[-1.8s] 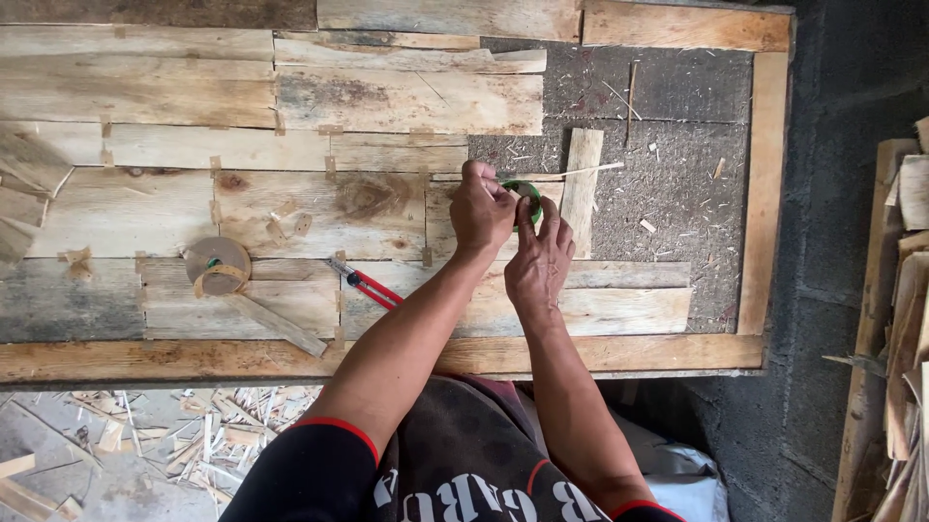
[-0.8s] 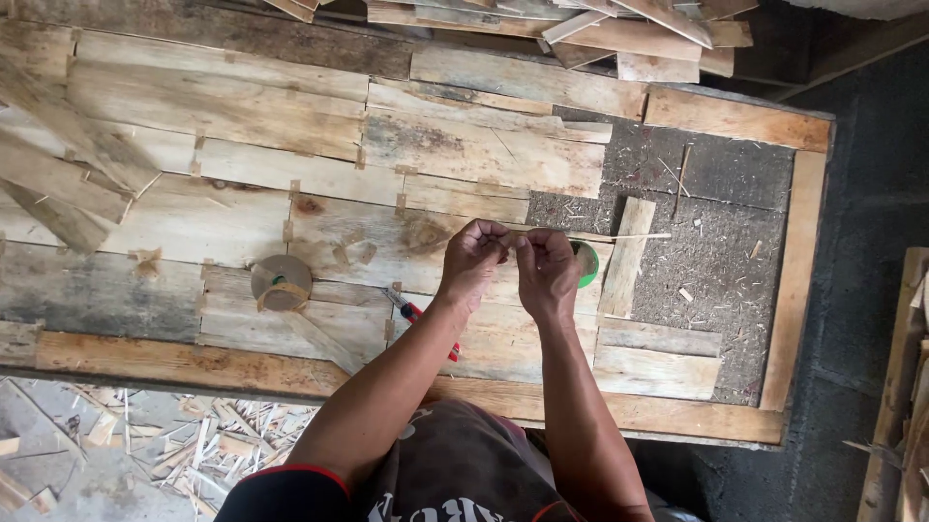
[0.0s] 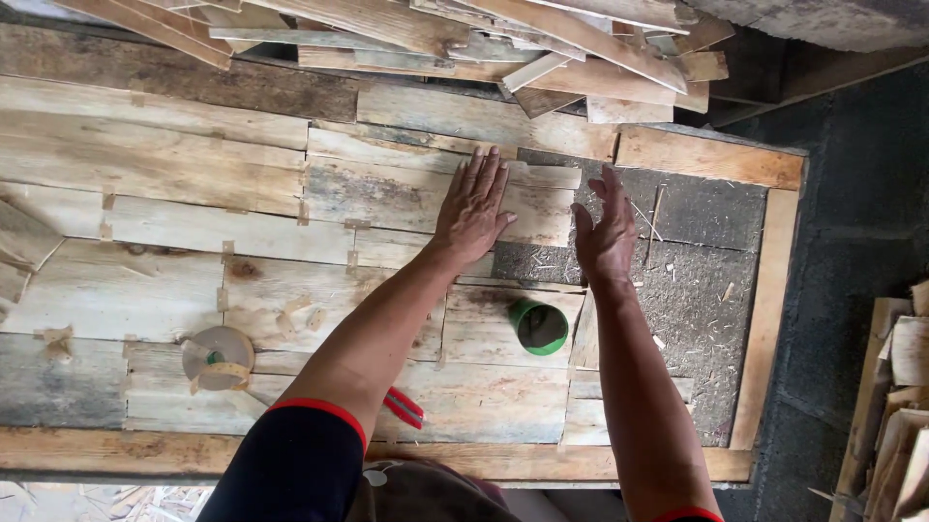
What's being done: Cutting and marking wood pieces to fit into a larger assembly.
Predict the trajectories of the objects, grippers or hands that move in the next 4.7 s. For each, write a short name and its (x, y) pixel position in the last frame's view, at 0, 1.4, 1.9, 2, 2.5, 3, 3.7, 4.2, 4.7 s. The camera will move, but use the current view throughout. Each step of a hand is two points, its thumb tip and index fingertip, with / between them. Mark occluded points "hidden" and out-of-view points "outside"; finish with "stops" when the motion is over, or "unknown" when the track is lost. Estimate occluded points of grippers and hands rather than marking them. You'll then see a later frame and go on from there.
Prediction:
small piece of brown tape: (605, 167) (585, 133) (590, 131) (589, 133) (595, 137) (619, 135) (588, 149) (532, 152) (521, 158)
right hand: (577, 206)/(607, 167) (560, 179)/(587, 135) (566, 175)/(592, 135) (569, 172)/(592, 135) (573, 171)/(599, 139) (567, 186)/(618, 140) (584, 179)/(596, 152) (538, 162)/(541, 152) (531, 155)/(530, 147)

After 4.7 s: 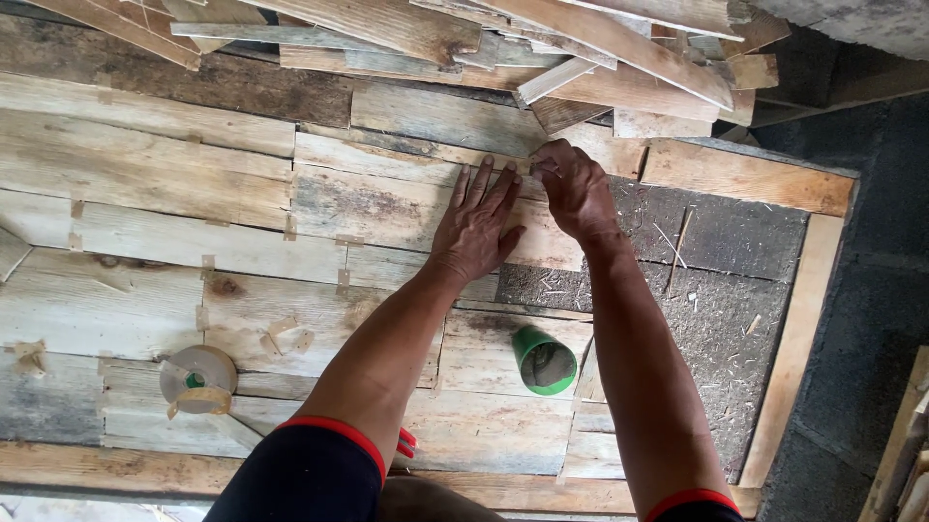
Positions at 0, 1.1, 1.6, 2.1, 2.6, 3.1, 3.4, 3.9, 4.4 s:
small piece of brown tape: (528, 167) (536, 166) (530, 164) (533, 165) (532, 169) (531, 168) (533, 170) (445, 154) (437, 151)
left hand: (522, 229)/(517, 175) (443, 189)/(426, 139) (445, 191)/(430, 142) (445, 193)/(424, 146) (443, 193)/(425, 141) (444, 192)/(441, 146) stops
right hand: (540, 165)/(539, 155) (538, 178)/(544, 156) (546, 181)/(543, 164) (546, 179)/(548, 161) (541, 180)/(544, 162) (541, 182)/(544, 160) (537, 179)/(543, 151) (461, 154)/(461, 152) (458, 142)/(460, 143)

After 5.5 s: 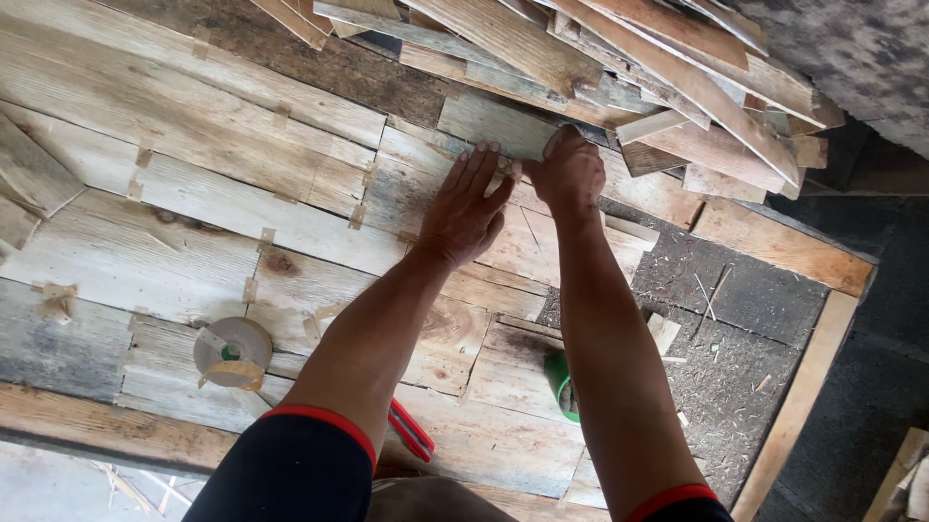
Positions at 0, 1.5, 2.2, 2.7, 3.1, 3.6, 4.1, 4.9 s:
left hand: (500, 206)/(515, 160) (504, 201)/(499, 166) (501, 203)/(495, 160) (502, 201)/(497, 162) (501, 203)/(496, 163) (502, 200)/(497, 158) (505, 195)/(499, 158) (478, 254)/(471, 209)
right hand: (516, 164)/(551, 154) (511, 178)/(551, 154) (518, 182)/(552, 156) (521, 169)/(552, 155) (521, 165)/(553, 157) (539, 154)/(553, 156) (667, 332)/(663, 332) (532, 472)/(553, 452)

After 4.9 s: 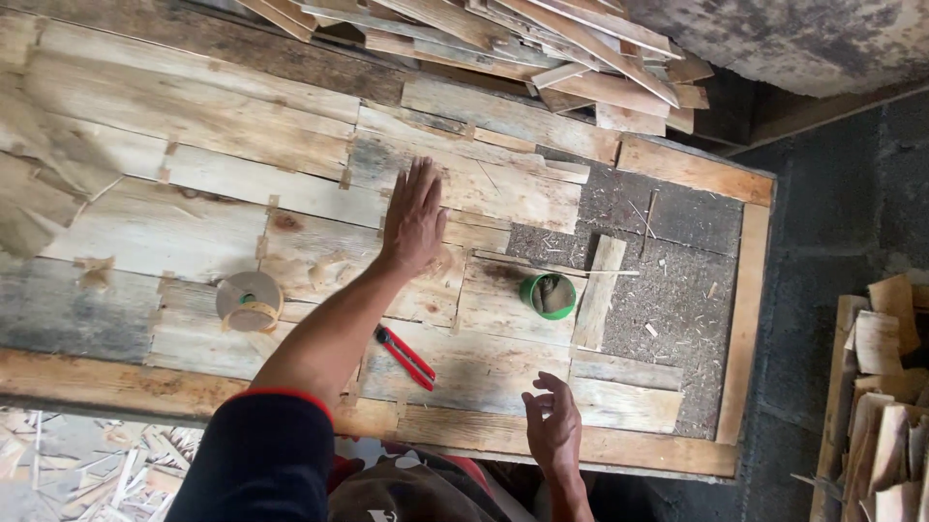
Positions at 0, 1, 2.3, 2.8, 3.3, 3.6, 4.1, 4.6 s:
red utility knife: (404, 355) (381, 361) (398, 360) stops
small piece of brown tape: hidden hidden (416, 338) (485, 350) (534, 328) (541, 326) (547, 304) (541, 291)
left hand: (448, 210)/(436, 175) (295, 362)/(292, 358) (407, 337)/(407, 339) (476, 359)/(479, 359) (537, 332)/(532, 328) (545, 329)/(537, 326) (529, 302)/(533, 287) (545, 291)/(515, 279)
right hand: (528, 395)/(543, 375) (399, 383)/(407, 358) (425, 345)/(422, 335) (492, 350)/(493, 344) (538, 335)/(538, 328) (544, 328)/(544, 324) (550, 310)/(565, 303) (552, 301)/(573, 300)

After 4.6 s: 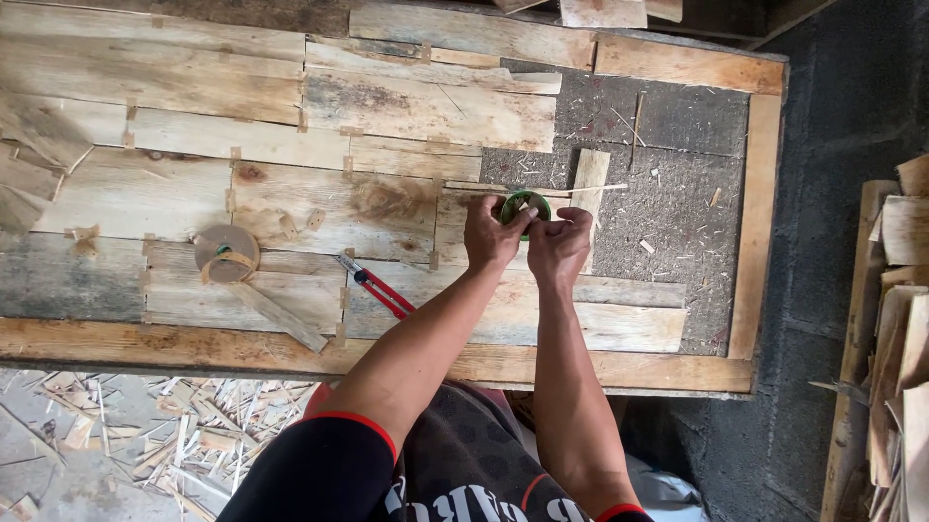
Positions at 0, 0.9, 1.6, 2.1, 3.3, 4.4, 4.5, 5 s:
small piece of brown tape: (528, 210) (546, 217) (541, 218) (538, 210) (393, 198) (355, 165) (354, 161) (320, 61)
left hand: (533, 210)/(501, 203) (522, 200)/(505, 193) (529, 202)/(523, 178) (542, 203)/(528, 190) (386, 190)/(368, 192) (301, 95)/(284, 55) (302, 95)/(286, 56) (296, 89)/(282, 50)
right hand: (539, 218)/(564, 215) (557, 222)/(582, 222) (565, 231)/(576, 222) (526, 245)/(542, 207) (407, 194)/(408, 199) (363, 166)/(367, 166) (362, 159)/(366, 160) (320, 54)/(324, 56)

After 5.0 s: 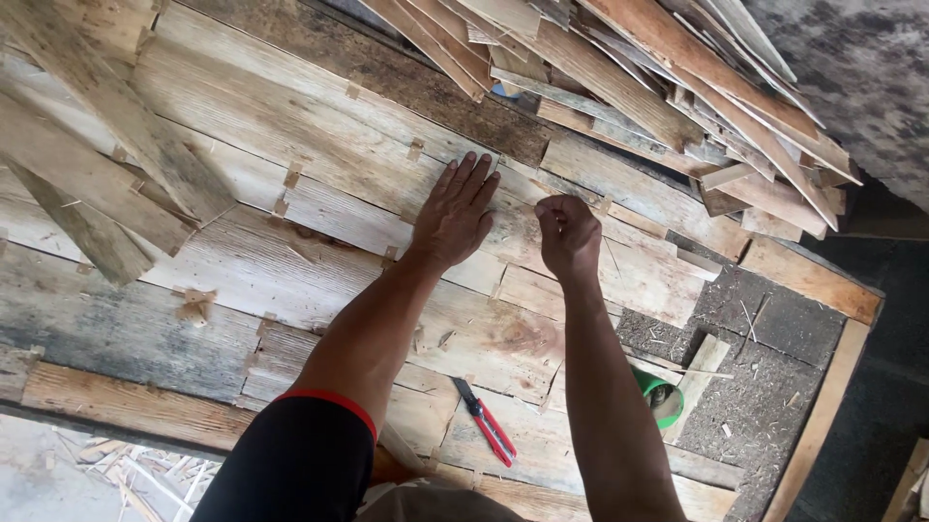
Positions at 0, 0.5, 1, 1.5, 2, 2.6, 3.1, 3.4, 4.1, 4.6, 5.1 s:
small piece of brown tape: (539, 210) (504, 161) (504, 161) (501, 158) (501, 152) (500, 149) (497, 149) (493, 152) stops
right hand: (543, 206)/(545, 206) (520, 148)/(516, 150) (514, 148)/(511, 150) (509, 146)/(509, 149) (512, 142)/(518, 144) (502, 133)/(517, 136) (493, 138)/(521, 130) (485, 146)/(517, 140) (485, 154)/(518, 136) (505, 128)/(514, 140) (488, 148)/(520, 145)

